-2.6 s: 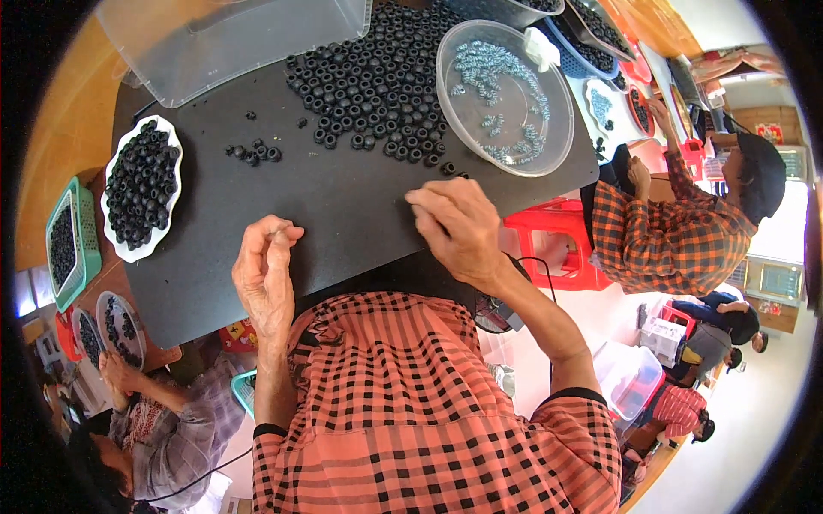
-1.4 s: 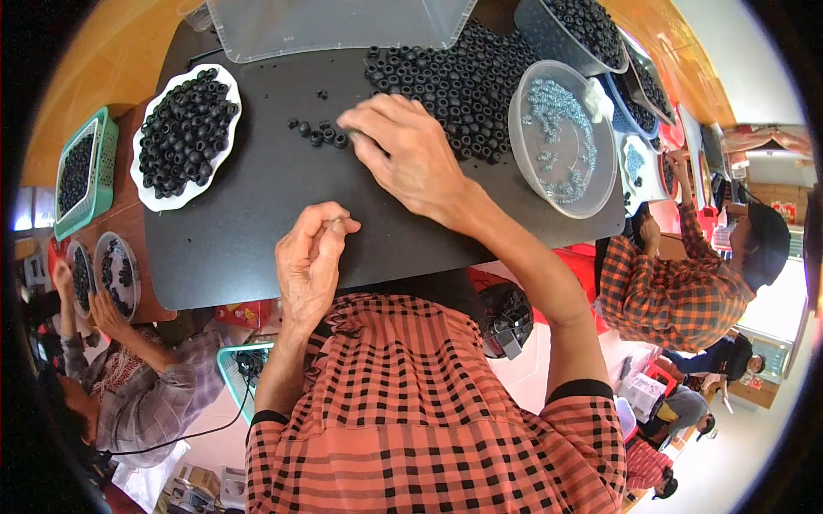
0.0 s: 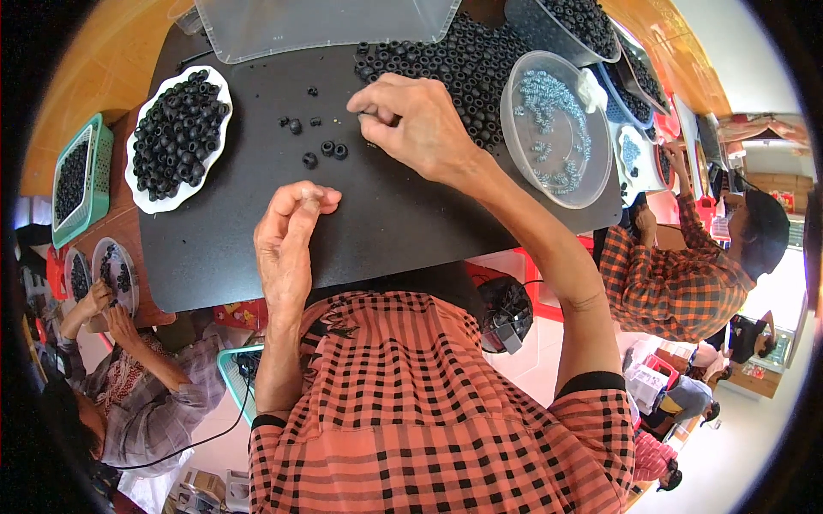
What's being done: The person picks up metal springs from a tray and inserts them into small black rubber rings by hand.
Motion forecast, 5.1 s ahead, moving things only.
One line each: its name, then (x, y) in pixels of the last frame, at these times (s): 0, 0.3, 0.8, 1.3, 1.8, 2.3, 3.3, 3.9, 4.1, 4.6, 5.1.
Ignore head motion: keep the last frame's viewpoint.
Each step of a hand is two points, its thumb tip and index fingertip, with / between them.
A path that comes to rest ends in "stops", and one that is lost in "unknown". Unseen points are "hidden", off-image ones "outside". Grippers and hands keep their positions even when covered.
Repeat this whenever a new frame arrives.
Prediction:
small black rubber ring: (341, 152) (341, 152) (345, 149) (339, 186) (348, 206) (292, 215) (331, 199) (336, 200) stops
left hand: (308, 196)/(323, 192) (311, 196)/(325, 193) (309, 194)/(324, 190) (311, 188)/(321, 175) (331, 220)/(333, 201) (287, 225)/(290, 209) (311, 204)/(313, 188) (311, 202)/(314, 190) stops
right hand: (366, 130)/(359, 117) (373, 172)/(366, 164) (350, 161)/(344, 142) (341, 196)/(334, 176) (352, 220)/(350, 195) (332, 189)/(317, 172) (551, 134)/(543, 122) (557, 133)/(549, 123) (574, 127)/(569, 117) (552, 164)/(549, 152) (559, 162)/(558, 154)

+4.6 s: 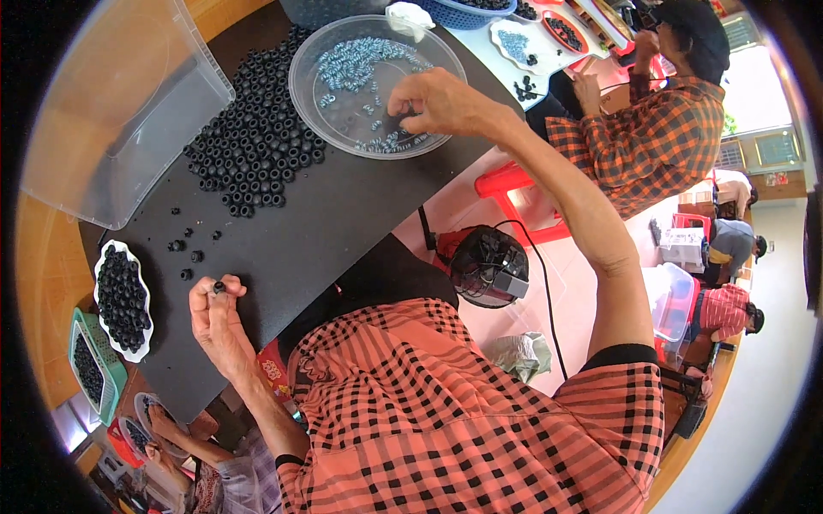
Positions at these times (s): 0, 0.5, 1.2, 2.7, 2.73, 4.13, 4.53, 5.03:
tiny black plug: hidden hidden hidden hidden hidden hidden (213, 236) (228, 281)
right hand: (403, 116)/(393, 107) (410, 108)/(405, 101) (419, 104)/(412, 96) (413, 112)/(402, 105) (412, 113)/(402, 106) (227, 250)/(217, 244) (220, 240)/(205, 235) (233, 275)/(222, 280)

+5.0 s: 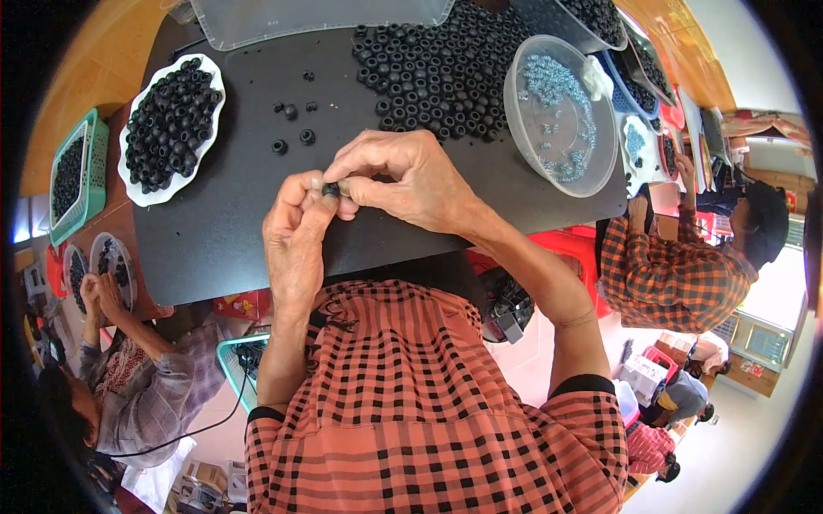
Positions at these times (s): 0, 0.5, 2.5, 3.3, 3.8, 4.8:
small black rubber ring: (291, 112) (291, 112) (291, 112) (291, 112) (291, 112) (323, 157)
left hand: (324, 193)/(334, 180) (326, 194)/(335, 181) (318, 181)/(331, 170) (324, 189)/(333, 188) (332, 189)/(344, 185) (313, 165)/(324, 145)
right hand: (349, 186)/(332, 183) (349, 189)/(329, 178) (340, 188)/(335, 167) outside (353, 92)/(340, 76) (336, 169)/(326, 145)

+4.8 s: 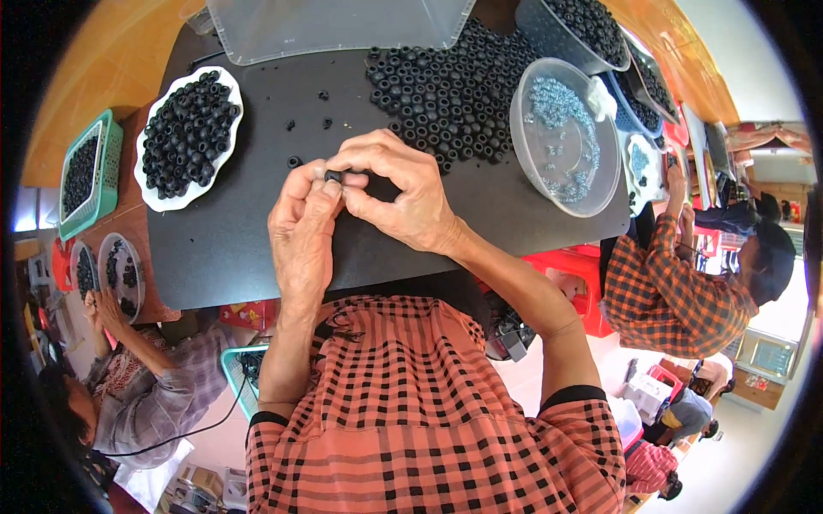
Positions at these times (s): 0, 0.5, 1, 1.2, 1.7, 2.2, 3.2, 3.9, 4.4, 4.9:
small black rubber ring: (333, 177) (341, 192) (345, 197) (343, 198) (344, 198) (348, 199) (364, 205) (341, 204) (337, 212) (347, 208)
tiny black plug: (324, 95) (324, 95) (324, 95) (324, 95) (324, 95) (324, 95) (324, 95) (324, 95) (335, 144) (350, 202)
small blue metal spring: hidden hidden hidden hidden hidden hidden (378, 192) (341, 202) (337, 210) hidden
left hand: (323, 185)/(335, 166) (337, 200)/(339, 182) (346, 203)/(351, 195) (347, 204)/(350, 195) (348, 203)/(351, 194) (349, 204)/(352, 195) (359, 211)/(366, 198) (337, 210)/(342, 202) (334, 217)/(339, 208) (343, 216)/(347, 203)
right hand: (346, 190)/(337, 167) (366, 203)/(373, 192) (590, 151)/(592, 141) (581, 149)/(587, 147) (589, 141)/(586, 131) (579, 133)/(575, 125) (396, 198)/(386, 185) (352, 186)/(351, 180) (325, 92)/(315, 81) (362, 203)/(351, 196)

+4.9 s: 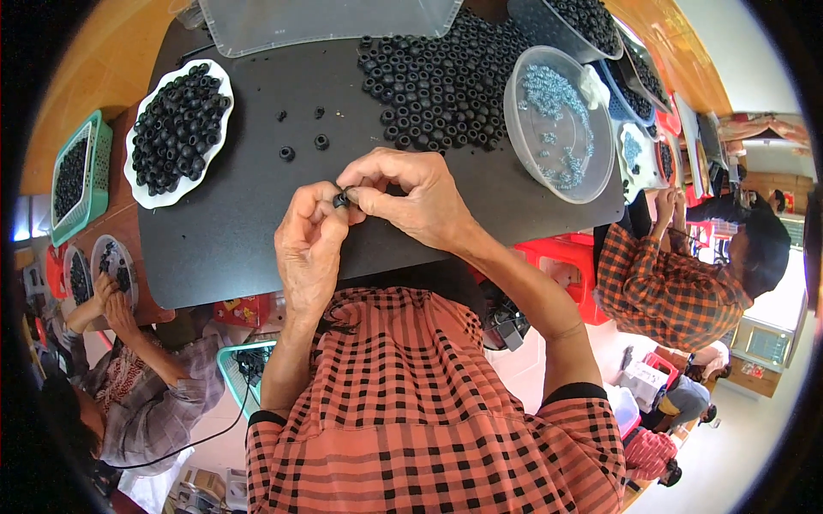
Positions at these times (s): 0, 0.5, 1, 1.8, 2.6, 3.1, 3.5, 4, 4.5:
left hand: (338, 209)/(341, 196) (346, 204)/(348, 195) (339, 198)/(345, 187) (337, 199)/(350, 189) (342, 209)/(346, 199) (342, 207)/(351, 194) (334, 203)/(345, 193) (332, 204)/(347, 191) (323, 195)/(338, 191)
right hand: (356, 195)/(345, 187) (361, 200)/(350, 184) (362, 203)/(350, 177) (356, 208)/(337, 177) (359, 199)/(352, 187) (355, 199)/(343, 185) (351, 212)/(337, 179) (349, 211)/(342, 182) (344, 208)/(344, 184)

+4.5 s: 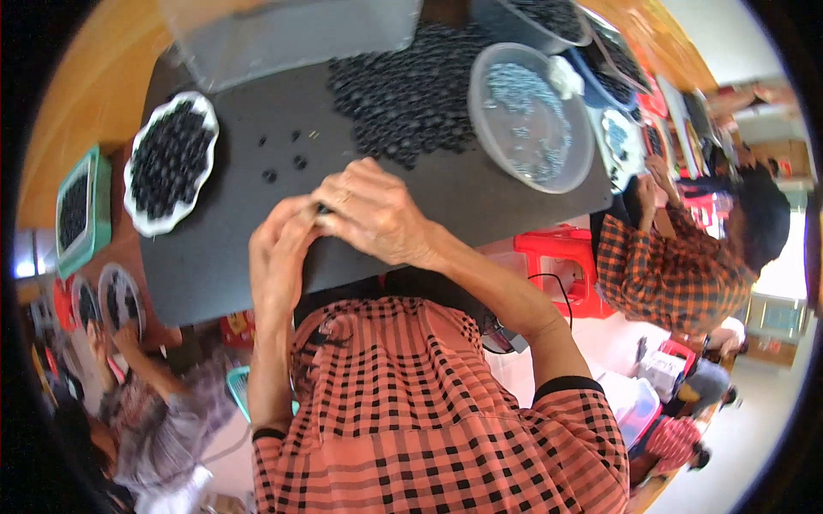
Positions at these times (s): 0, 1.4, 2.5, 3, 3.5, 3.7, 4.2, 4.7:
small black rubber ring: (270, 176) (270, 176) (296, 211) (281, 211) (281, 209) (283, 209) (294, 212) (298, 213)
small blue metal spring: hidden hidden hidden hidden hidden hidden (319, 191) (296, 212)
left hand: (302, 213)/(316, 208) (311, 230)/(319, 223) (293, 217)/(302, 204) (281, 217)/(281, 204) (282, 216)/(285, 205) (282, 215)/(287, 203) (292, 218)/(295, 207) (299, 218)/(302, 202)
right hand: (323, 224)/(318, 201) (314, 148)/(301, 133) (317, 196)/(304, 188) (410, 197)/(405, 185) (533, 138)/(534, 126) (537, 125)/(536, 113) (333, 191)/(320, 187) (307, 208)/(295, 201)

